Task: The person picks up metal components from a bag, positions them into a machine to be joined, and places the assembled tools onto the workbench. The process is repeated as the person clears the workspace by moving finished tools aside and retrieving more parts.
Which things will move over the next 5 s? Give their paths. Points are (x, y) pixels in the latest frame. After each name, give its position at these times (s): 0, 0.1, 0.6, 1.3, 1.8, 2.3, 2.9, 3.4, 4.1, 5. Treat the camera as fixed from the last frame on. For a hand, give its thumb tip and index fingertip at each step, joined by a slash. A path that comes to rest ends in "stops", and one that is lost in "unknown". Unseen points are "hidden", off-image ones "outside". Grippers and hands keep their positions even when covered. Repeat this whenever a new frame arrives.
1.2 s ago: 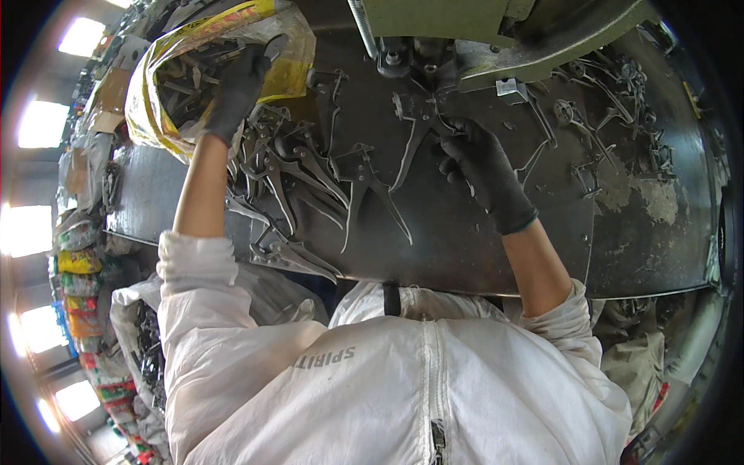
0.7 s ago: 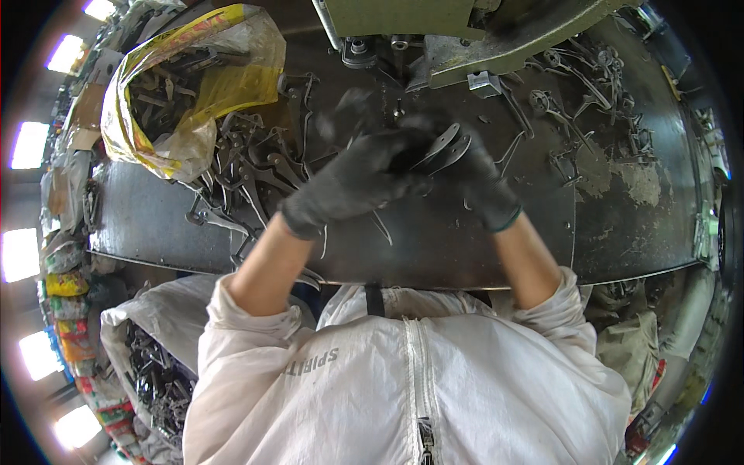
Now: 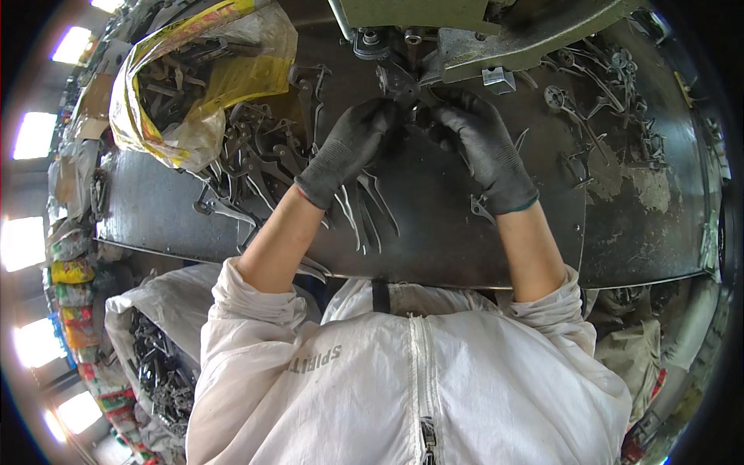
steel plier tool: (405, 93) (404, 91) (401, 105) (412, 113) (397, 167) stops
steel plier tool: (482, 205) (482, 205) (482, 205) (482, 205) (482, 205) (482, 205) (534, 185) (492, 136) (408, 94) (411, 103)
left hand: (397, 111)/(400, 109) (397, 108)/(398, 105) (379, 119)/(381, 117) (327, 91)/(336, 91) (252, 44)/(251, 44) (251, 40)/(241, 37) (256, 92)/(259, 65) (364, 131)/(380, 124) (400, 117)/(409, 117) (399, 131)/(398, 122)
right hand: (441, 108)/(433, 97) (432, 110)/(427, 96) (428, 124)/(425, 108) (435, 130)/(428, 122) (500, 145)/(487, 121) (514, 178)/(512, 168) (545, 218)/(544, 187) (498, 165)/(497, 141) (432, 115)/(431, 100) (431, 123)/(427, 109)

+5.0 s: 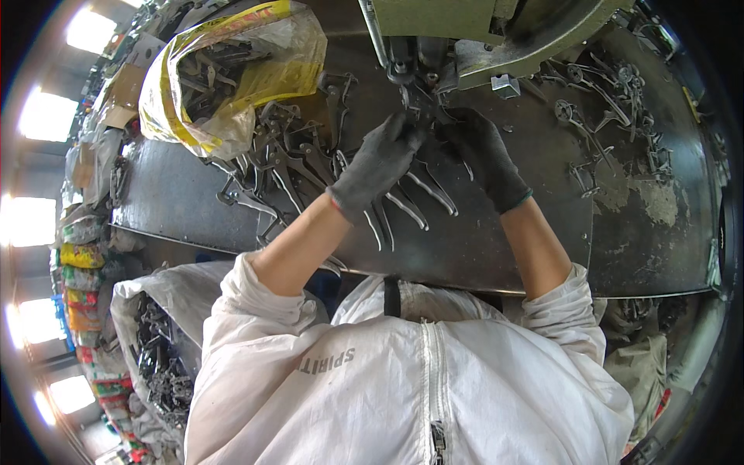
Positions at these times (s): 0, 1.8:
steel plier tool: (398, 198) (352, 159)
steel plier tool: (423, 178) (359, 153)
steel plier tool: (427, 107) (359, 177)
steel plier tool: (374, 213) (345, 170)
left hand: (415, 133)/(415, 126) (366, 184)/(362, 165)
right hand: (445, 128)/(441, 116) (375, 203)/(383, 166)

